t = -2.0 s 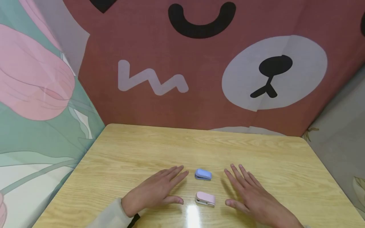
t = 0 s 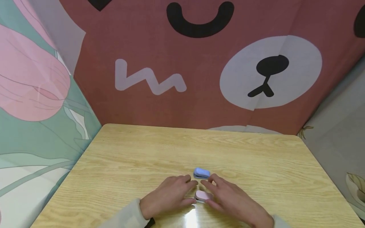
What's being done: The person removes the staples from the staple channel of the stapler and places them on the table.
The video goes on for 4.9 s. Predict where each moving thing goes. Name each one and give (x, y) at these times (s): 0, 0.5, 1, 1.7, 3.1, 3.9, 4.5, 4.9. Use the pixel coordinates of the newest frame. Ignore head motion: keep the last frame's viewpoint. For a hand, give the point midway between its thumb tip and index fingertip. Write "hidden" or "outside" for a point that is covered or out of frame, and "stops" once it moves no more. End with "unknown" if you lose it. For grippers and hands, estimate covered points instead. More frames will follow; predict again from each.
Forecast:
pink mini stapler: (203, 197) (202, 196) (201, 195) (199, 195) (203, 194) (207, 195) (211, 197) (211, 198)
right hand: (204, 192) (200, 196) (203, 200) (203, 201) (203, 199) (211, 199) (218, 201) (220, 202)

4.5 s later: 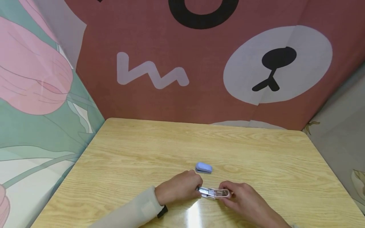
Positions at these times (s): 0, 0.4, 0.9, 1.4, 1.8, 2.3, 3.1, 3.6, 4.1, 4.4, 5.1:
left hand: (200, 195) (200, 194) (200, 195) (207, 194) (207, 196) (204, 195) (202, 195) (200, 194) (201, 194) (204, 193) (190, 190)

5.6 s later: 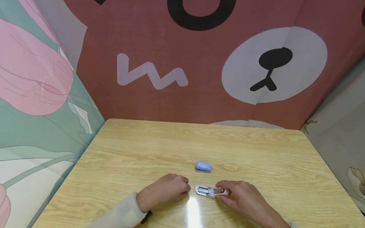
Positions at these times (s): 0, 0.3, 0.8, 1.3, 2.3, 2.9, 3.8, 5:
left hand: (186, 195) (185, 195) (184, 194) (184, 194) (196, 173) (201, 167) stops
right hand: (218, 194) (218, 194) (218, 194) (218, 194) (218, 174) (212, 164) (203, 169) (204, 172)

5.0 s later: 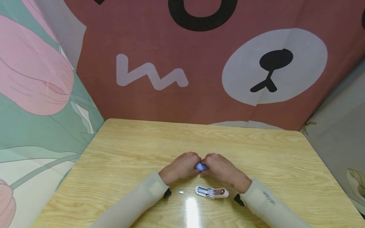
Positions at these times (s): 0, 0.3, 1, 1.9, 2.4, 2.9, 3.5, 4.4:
blue mini stapler: (201, 167) (201, 167) (201, 166) (203, 166) (205, 167) (208, 168) (210, 169) (211, 170)
right hand: (203, 173) (204, 172) (202, 171) (204, 171) (208, 170) (213, 170) (217, 172) (215, 173)

